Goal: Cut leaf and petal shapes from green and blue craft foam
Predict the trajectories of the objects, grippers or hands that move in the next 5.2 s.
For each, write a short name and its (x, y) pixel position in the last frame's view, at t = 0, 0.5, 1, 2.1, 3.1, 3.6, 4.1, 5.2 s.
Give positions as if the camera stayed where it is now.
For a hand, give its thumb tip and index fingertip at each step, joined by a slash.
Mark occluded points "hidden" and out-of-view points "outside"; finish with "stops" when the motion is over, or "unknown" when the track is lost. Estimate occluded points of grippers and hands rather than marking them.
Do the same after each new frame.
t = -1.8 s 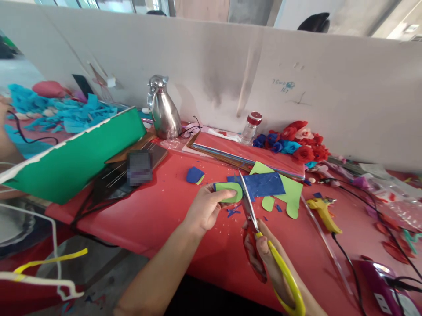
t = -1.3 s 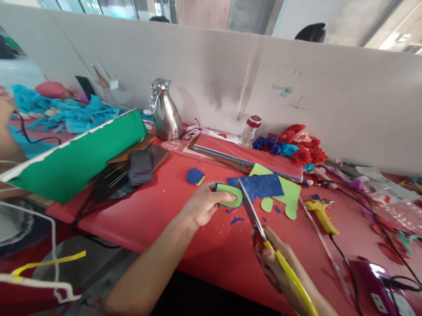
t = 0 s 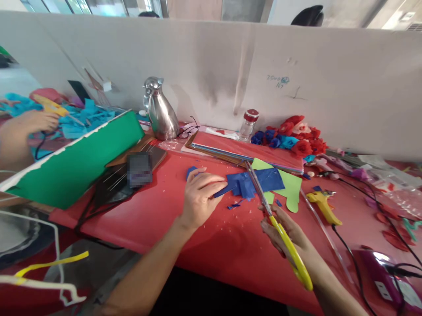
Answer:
scissors with yellow and red handles: (273, 220) (285, 227) (287, 228) (289, 230) (306, 220) stops
green petal-shaped template: (225, 193) (222, 196) (223, 200) (233, 196) (233, 186) (234, 203) stops
folded stack of blue petal pieces: (222, 190) (220, 192) (219, 195) (223, 188) (235, 178) (237, 177) (228, 174) (238, 173)
left hand: (227, 189)/(231, 189) (231, 198)/(230, 197) (233, 202)/(231, 199) (240, 199)/(238, 197) (235, 187)/(235, 179) (233, 183)/(232, 181) (228, 174)/(222, 179) (240, 178)/(235, 177)
right hand: (261, 222)/(259, 209) (274, 230)/(274, 213) (289, 228)/(276, 215) (292, 231)/(278, 212) (244, 181)/(245, 180) (242, 176)/(243, 177) (235, 181)/(233, 180) (241, 180)/(236, 180)

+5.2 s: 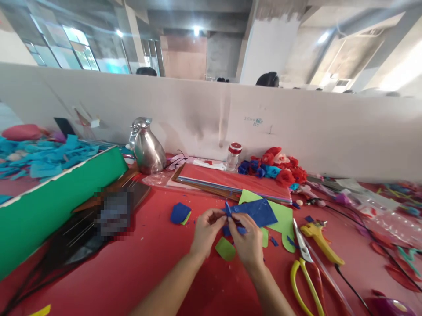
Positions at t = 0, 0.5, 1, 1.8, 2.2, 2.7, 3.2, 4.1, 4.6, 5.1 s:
folded stack of blue petal pieces: (228, 211) (225, 210) (226, 211) (229, 210) (231, 211) (234, 212) (239, 212) (225, 214) (226, 217) (226, 217)
left hand: (230, 217)/(225, 216) (227, 213)/(222, 213) (227, 214)/(225, 214) (219, 211)/(215, 214) (223, 211)/(218, 214) (226, 214)/(220, 217) (223, 211)/(217, 214) (224, 214)/(220, 212) (226, 219)/(223, 215) (227, 217)/(223, 217)
right hand: (231, 219)/(226, 218) (228, 220)/(222, 214) (229, 218)/(225, 213) (241, 210)/(241, 212) (243, 211)/(246, 215) (240, 211)/(244, 212) (251, 209)/(256, 213) (233, 217)/(230, 215) (231, 219)/(227, 221) (227, 220)/(228, 227)

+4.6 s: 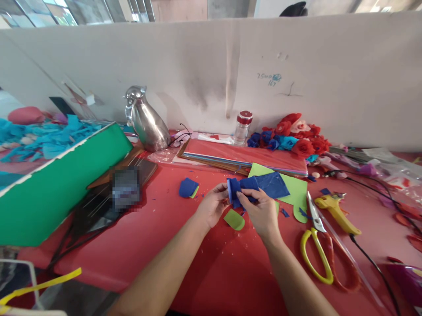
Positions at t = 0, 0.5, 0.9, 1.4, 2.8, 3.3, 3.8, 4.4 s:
left hand: (235, 193)/(231, 188) (235, 190)/(231, 191) (231, 185)/(227, 189) (232, 187)/(227, 190) (240, 195)/(233, 191) (225, 188)/(216, 187) (235, 188)/(232, 183) (233, 188)/(228, 188)
right hand: (239, 193)/(235, 194) (235, 194)/(236, 200) (237, 195)/(234, 196) (235, 197)/(233, 198) (241, 195)/(240, 197) (244, 189)/(244, 187) (237, 194)/(247, 175) (246, 186)/(245, 187)

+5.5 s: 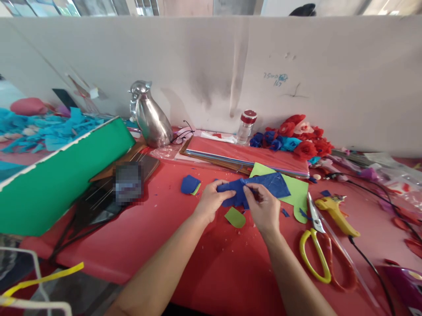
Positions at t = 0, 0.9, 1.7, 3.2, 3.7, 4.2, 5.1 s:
left hand: (238, 193)/(232, 188) (235, 186)/(232, 185) (237, 189)/(230, 186) (232, 186)/(233, 188) (229, 185)/(233, 186) (232, 187)/(233, 192) (237, 189)/(237, 188)
right hand: (244, 187)/(245, 186) (246, 186)/(247, 188) (244, 189)/(242, 187) (249, 186)/(250, 184) (244, 191)/(246, 178) (249, 185)/(247, 187) (240, 191)/(235, 188)

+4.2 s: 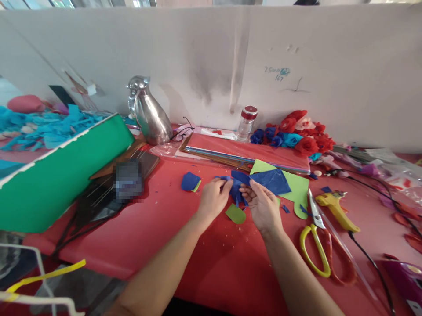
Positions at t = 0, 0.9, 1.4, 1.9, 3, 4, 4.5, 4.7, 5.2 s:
folded stack of blue petal pieces: (237, 183) (236, 182) (237, 182) (240, 186) (258, 177) (240, 183) (240, 187) (240, 188) (238, 190)
blue petal piece: hidden hidden hidden hidden (216, 189) (210, 179) stops
left hand: (232, 183)/(233, 189) (237, 185)/(237, 185) (235, 187)/(237, 185) (231, 185)/(234, 186) (212, 183)/(209, 196) (239, 188)/(241, 184) (235, 187)/(242, 185) (237, 187)/(244, 190) (235, 212)/(237, 216)
right hand: (249, 181)/(248, 184) (241, 187)/(236, 185) (241, 189)/(235, 187) (252, 183)/(250, 184) (267, 180)/(270, 181) (246, 184)/(245, 183) (244, 184)/(245, 187) (249, 182)/(247, 185) (243, 192)/(241, 188)

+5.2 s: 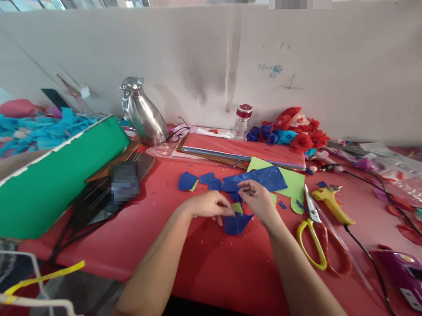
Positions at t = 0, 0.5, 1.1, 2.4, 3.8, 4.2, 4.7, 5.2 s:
left hand: (233, 210)/(234, 214) (225, 187)/(229, 183) (232, 177)/(229, 184) (233, 187)/(240, 183) (233, 186)/(238, 182) stops
right hand: (240, 190)/(239, 186) (236, 189)/(236, 189) (237, 182)/(237, 184) (237, 186)/(235, 187) stops

